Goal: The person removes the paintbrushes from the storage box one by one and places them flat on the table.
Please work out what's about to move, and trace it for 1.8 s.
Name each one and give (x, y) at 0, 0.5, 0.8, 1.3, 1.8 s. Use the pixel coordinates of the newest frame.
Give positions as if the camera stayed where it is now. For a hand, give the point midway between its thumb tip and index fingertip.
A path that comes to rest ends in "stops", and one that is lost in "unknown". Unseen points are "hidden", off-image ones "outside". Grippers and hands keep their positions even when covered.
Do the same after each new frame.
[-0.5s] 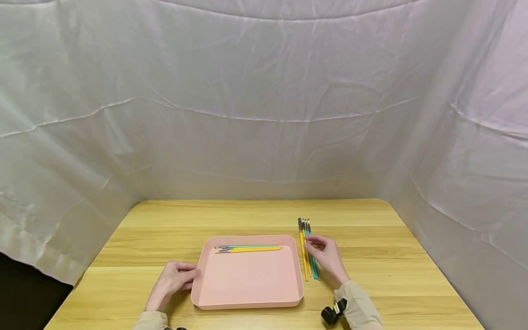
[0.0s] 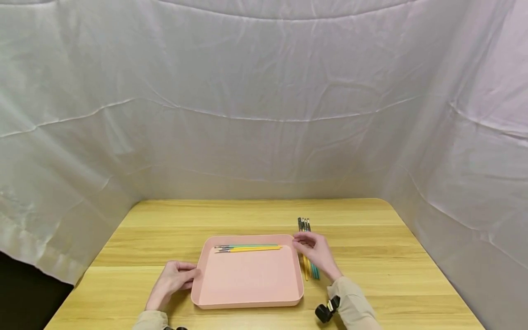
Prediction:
right hand: (294, 240) (279, 240) (271, 237) (260, 240) (255, 243)

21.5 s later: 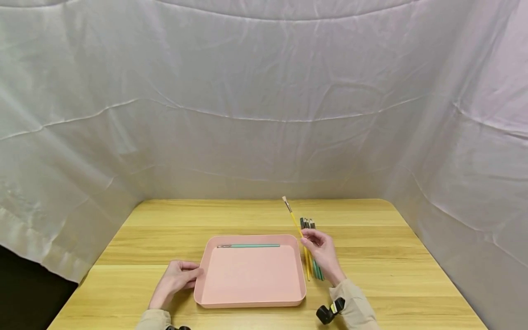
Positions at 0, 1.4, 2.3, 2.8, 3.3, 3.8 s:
yellow paintbrush: (299, 229) (324, 245) (326, 247) (323, 247) stops
right hand: (302, 236) (327, 248) (330, 247) (327, 249) stops

